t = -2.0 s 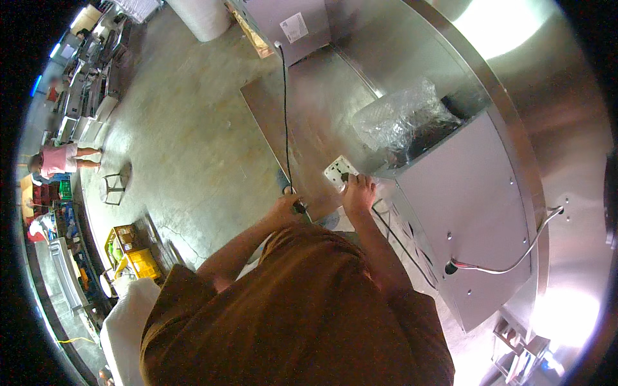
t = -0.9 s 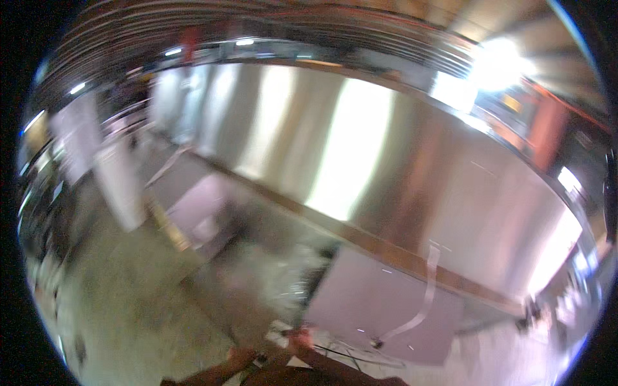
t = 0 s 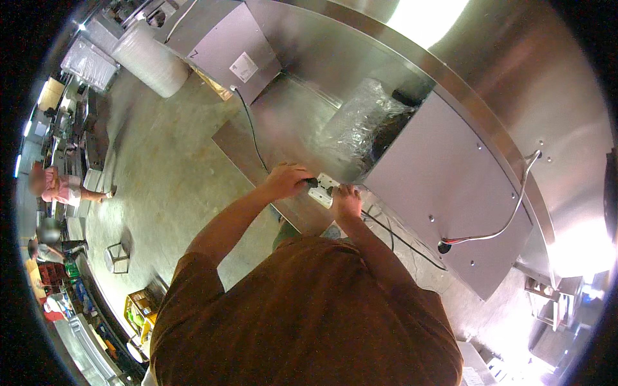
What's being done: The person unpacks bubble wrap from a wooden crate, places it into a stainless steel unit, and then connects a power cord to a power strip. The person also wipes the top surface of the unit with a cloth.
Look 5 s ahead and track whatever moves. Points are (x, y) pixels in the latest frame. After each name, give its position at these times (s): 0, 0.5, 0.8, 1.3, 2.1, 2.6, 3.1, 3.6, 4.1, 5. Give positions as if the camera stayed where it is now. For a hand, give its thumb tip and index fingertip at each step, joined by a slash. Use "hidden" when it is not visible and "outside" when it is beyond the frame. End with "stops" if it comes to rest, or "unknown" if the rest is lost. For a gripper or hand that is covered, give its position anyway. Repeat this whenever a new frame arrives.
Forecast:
black power cord with plug: (311, 181) (317, 184) (315, 177) (314, 186) (329, 193) (312, 186) (313, 189) (319, 197) (325, 195) hidden
left hand: (304, 185)/(311, 178) (308, 183)/(314, 181) (306, 177)/(311, 174) (301, 185)/(304, 182) (317, 186)/(317, 182) (303, 186)/(301, 183) (309, 189)/(307, 179) (316, 197)/(317, 194) (327, 211)/(335, 198) (267, 84)/(280, 73)
right hand: (335, 199)/(336, 193) (331, 200)/(332, 194) (331, 197)/(333, 193) (329, 201)/(329, 195) (332, 198)/(334, 190) (568, 191)/(575, 167) unknown

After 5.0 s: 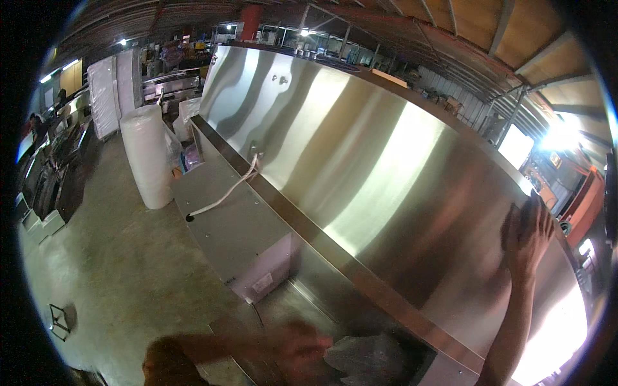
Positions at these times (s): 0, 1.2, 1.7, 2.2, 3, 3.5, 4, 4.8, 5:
left hand: (316, 349)/(327, 340) (304, 45)/(303, 46) (321, 53)/(325, 53) (310, 45)/(312, 50) (321, 56)/(329, 56) (319, 56)/(323, 54) (317, 54)/(321, 48) (313, 51)/(308, 42) (313, 43)/(328, 30)
right hand: (520, 211)/(538, 192) (382, 374)/(399, 360) (294, 374)/(310, 366) outside (270, 381)/(284, 380) (265, 381)/(277, 379) (267, 384)/(278, 383) outside outside

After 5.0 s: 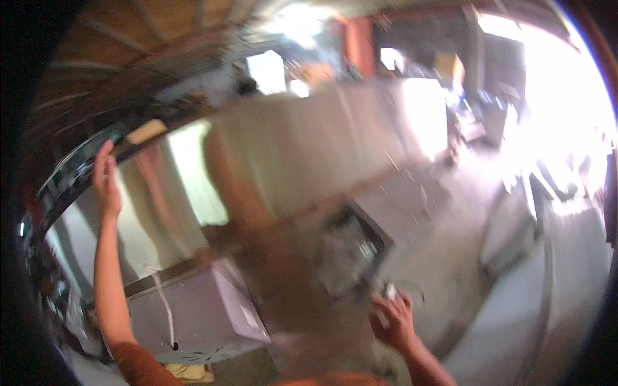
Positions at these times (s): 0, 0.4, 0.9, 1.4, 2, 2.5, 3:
left hand: (113, 158)/(111, 141) (516, 348)/(527, 334) (490, 277)/(489, 269) (484, 207)/(482, 204) (432, 237)/(430, 244) (417, 195)/(415, 200) (457, 235)/(458, 236)
right hand: (373, 319)/(374, 301) (456, 324)/(460, 311) (492, 284)/(493, 275) (502, 216)/(502, 212) (456, 167)/(454, 164) (416, 171)/(412, 172) (393, 215)/(389, 218)

